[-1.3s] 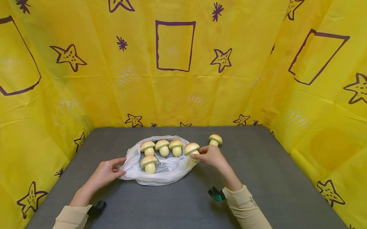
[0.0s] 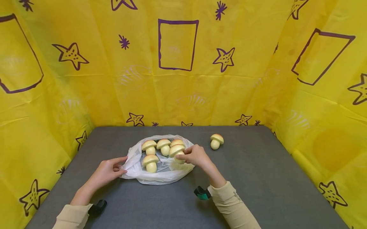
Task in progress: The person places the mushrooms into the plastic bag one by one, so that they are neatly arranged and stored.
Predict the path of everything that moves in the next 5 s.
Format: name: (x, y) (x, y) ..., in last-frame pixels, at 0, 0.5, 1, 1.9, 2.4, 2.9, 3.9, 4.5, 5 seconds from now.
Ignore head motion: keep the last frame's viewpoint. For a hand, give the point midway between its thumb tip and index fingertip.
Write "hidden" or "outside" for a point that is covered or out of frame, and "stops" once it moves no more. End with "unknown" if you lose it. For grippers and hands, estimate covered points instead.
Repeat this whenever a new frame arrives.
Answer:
yellow mushroom with orange cap: (178, 153) (172, 156) (167, 158) (167, 161) (166, 162) stops
right hand: (178, 160) (173, 162) (170, 163) (166, 168) (165, 170) (165, 171) (174, 159) (190, 150) (202, 146)

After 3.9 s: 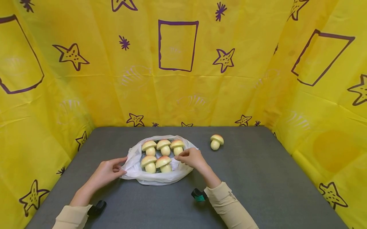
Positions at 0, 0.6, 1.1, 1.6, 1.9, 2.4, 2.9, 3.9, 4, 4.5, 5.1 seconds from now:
right hand: (174, 160) (190, 150) (202, 147) (211, 146) (215, 148) stops

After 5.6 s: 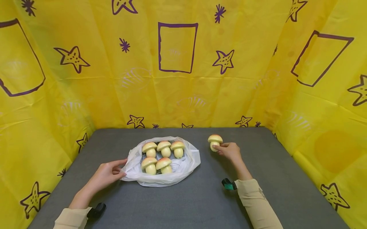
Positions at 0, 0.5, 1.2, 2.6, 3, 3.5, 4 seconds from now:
yellow mushroom with orange cap: (215, 142) (211, 143) (204, 146) (191, 150) (187, 153) (182, 157) (181, 160)
right hand: (215, 148) (211, 149) (204, 153) (190, 157) (186, 161) (183, 165) (181, 168)

